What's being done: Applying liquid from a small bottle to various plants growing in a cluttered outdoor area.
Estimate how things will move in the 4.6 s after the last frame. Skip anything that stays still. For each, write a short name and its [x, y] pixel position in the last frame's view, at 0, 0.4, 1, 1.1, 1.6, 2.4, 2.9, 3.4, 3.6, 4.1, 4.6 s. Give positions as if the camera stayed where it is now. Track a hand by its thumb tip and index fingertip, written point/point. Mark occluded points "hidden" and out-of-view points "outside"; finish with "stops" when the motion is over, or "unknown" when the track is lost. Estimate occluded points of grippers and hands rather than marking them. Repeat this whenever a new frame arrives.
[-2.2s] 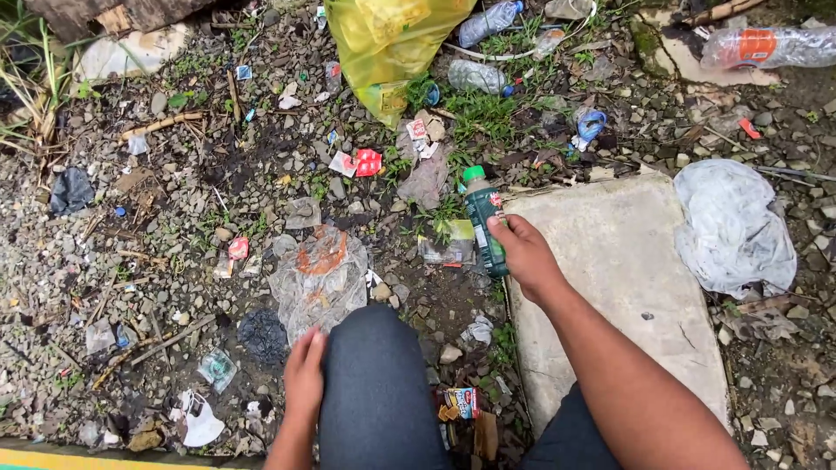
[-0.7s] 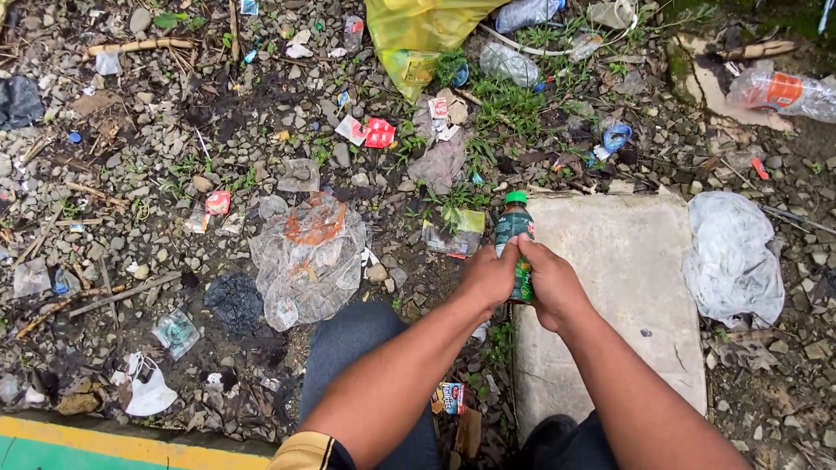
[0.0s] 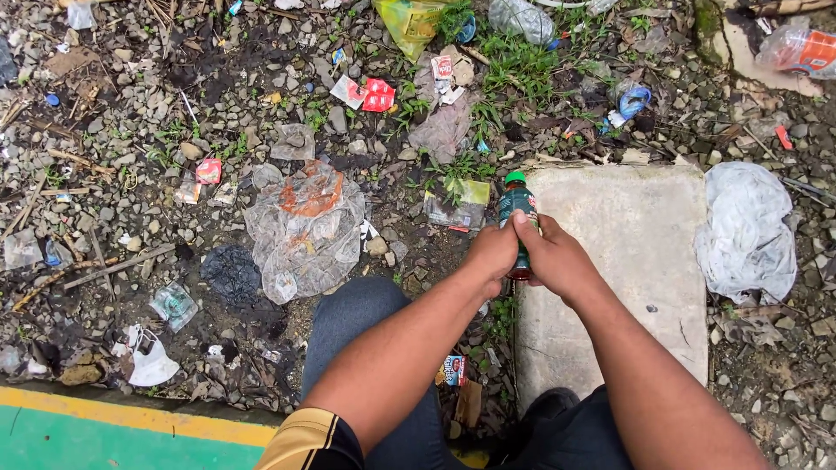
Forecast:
small green-capped plastic bottle with green and red label: [519, 225] [512, 225] [515, 232] [516, 232] [512, 233] [589, 222] [582, 234] [567, 238] [555, 247] [537, 266] [538, 270]
left hand: [527, 211]/[526, 242] [512, 204]/[511, 232] [513, 217]/[515, 240] [512, 218]/[513, 241] [513, 207]/[511, 232] [524, 205]/[516, 218] [548, 239]/[539, 228] [566, 257]/[552, 219] [569, 259]/[547, 217] [565, 238]/[540, 207] [556, 222]/[538, 204]
right hand: [523, 215]/[535, 224] [516, 247]/[535, 223] [515, 249]/[537, 230] [516, 251]/[537, 231] [543, 257]/[532, 208] [560, 247]/[590, 227] [555, 253]/[579, 233] [546, 253]/[564, 239] [543, 264]/[556, 250] [527, 279]/[543, 273] [522, 287]/[534, 266]

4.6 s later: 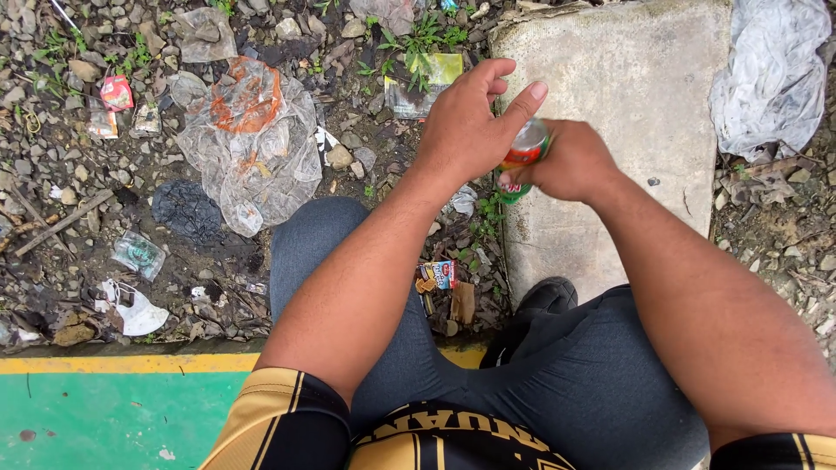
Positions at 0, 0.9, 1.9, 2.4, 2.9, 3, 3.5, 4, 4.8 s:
small green-capped plastic bottle with green and red label: [521, 157] [505, 134] outside outside outside outside outside outside [493, 78]
left hand: [538, 88]/[514, 66] [520, 56]/[512, 61] [530, 83]/[519, 83] [542, 168]/[520, 125] [540, 179]/[522, 127] [539, 178]/[522, 126] [543, 175]/[526, 124] [555, 161]/[542, 118] [511, 57]/[502, 95]
right hand: [503, 181]/[517, 153] [488, 161]/[500, 126] outside outside outside outside outside outside [508, 92]/[527, 118]

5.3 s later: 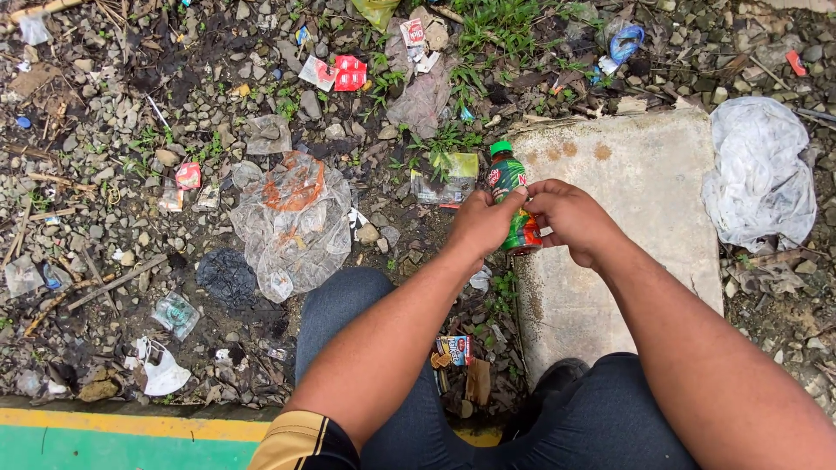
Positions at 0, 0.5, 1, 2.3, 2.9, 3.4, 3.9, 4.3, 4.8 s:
small green-capped plastic bottle with green and red label: [513, 198] [532, 197] [518, 214] [553, 205] [565, 202] [568, 200] [573, 204] [555, 209] [554, 204]
left hand: [530, 194]/[504, 215] [549, 245]/[515, 224] [540, 295]/[513, 272] [540, 297]/[519, 271] [539, 295]/[520, 267] stops
right hand: [528, 204]/[524, 198] [523, 188]/[531, 204] [513, 196]/[523, 205] [535, 198]/[559, 200] [550, 191]/[574, 191] [556, 190]/[581, 191] [557, 196]/[583, 197] [541, 202]/[563, 201] [544, 194]/[567, 192]

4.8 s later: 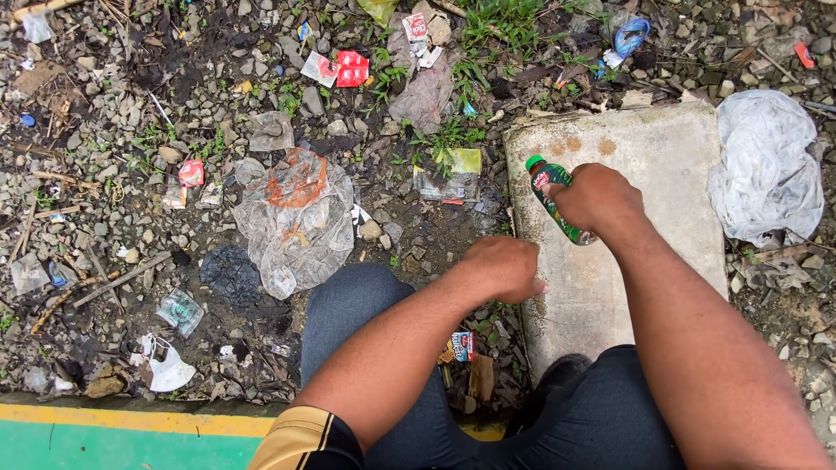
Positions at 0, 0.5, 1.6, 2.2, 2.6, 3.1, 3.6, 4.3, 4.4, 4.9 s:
small green-capped plastic bottle with green and red label: [560, 200] [564, 193] [675, 165] [668, 151] [630, 148] [646, 155] [560, 203] [527, 201] [520, 197] [465, 162]
left hand: [545, 289]/[525, 259] [546, 291]/[528, 262] [551, 294]/[528, 264] [552, 288]/[530, 268] [552, 287]/[534, 265] [556, 286]/[536, 261] [556, 284]/[531, 255] [533, 173]/[521, 208] [526, 171]/[524, 206] [442, 138]/[461, 167]
right hand: [550, 189]/[573, 187] [554, 183]/[578, 180] [667, 144]/[680, 170] [668, 131]/[686, 146] [630, 135]/[646, 139] [639, 139]/[659, 150] [549, 193]/[570, 188] [536, 158]/[527, 184] [537, 161]/[523, 186] [550, 173]/[553, 182]

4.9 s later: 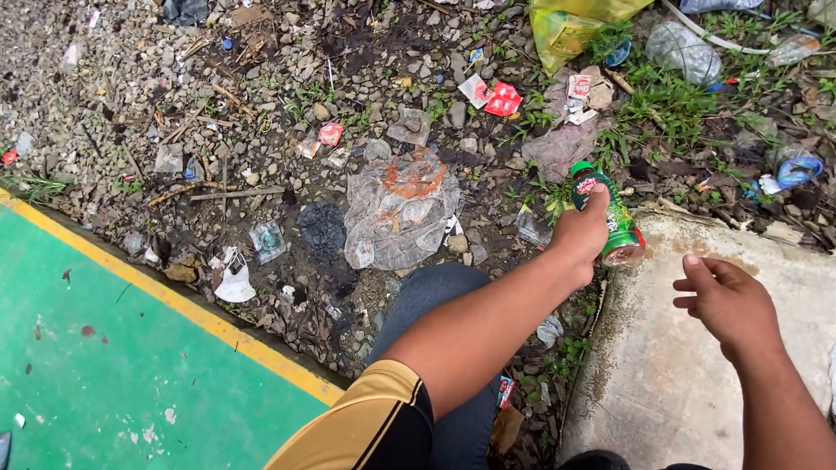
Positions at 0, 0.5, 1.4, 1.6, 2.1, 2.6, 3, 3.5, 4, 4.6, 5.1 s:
small green-capped plastic bottle with green and red label: [606, 214] [585, 199] [636, 246] [639, 240] [636, 230] [633, 235] [639, 247] [646, 252] [650, 245] [605, 233] [604, 230]
left hand: [600, 185]/[595, 218] [576, 170]/[581, 199] [665, 219]/[652, 247] [670, 211]/[650, 244] [656, 204]/[638, 234] [651, 211]/[628, 237] [651, 224]/[622, 245] [653, 228]/[627, 248] [677, 227]/[645, 250] [613, 214]/[582, 225] [607, 210]/[588, 226]
right hand: [688, 258]/[683, 268] [685, 267]/[692, 270] [692, 257]/[692, 263] [706, 252]/[700, 262] [717, 257]/[716, 263] [724, 263]/[721, 267] [725, 260]/[726, 265] [724, 263]/[725, 266] [718, 258]/[720, 262] stops

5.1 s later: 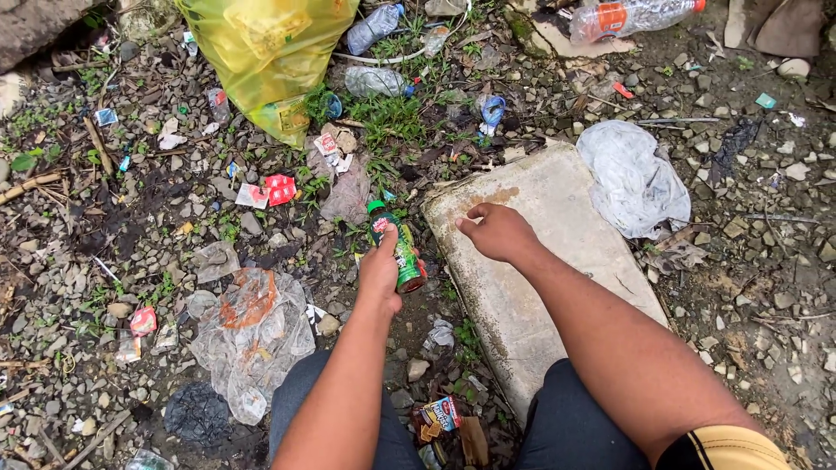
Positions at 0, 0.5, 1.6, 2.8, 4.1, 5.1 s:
small green-capped plastic bottle with green and red label: [396, 247] [401, 235] hidden outside outside outside
left hand: [381, 234]/[387, 250] [402, 213]/[388, 239] unknown
right hand: [461, 222]/[472, 219] [454, 223]/[462, 220] outside outside outside outside

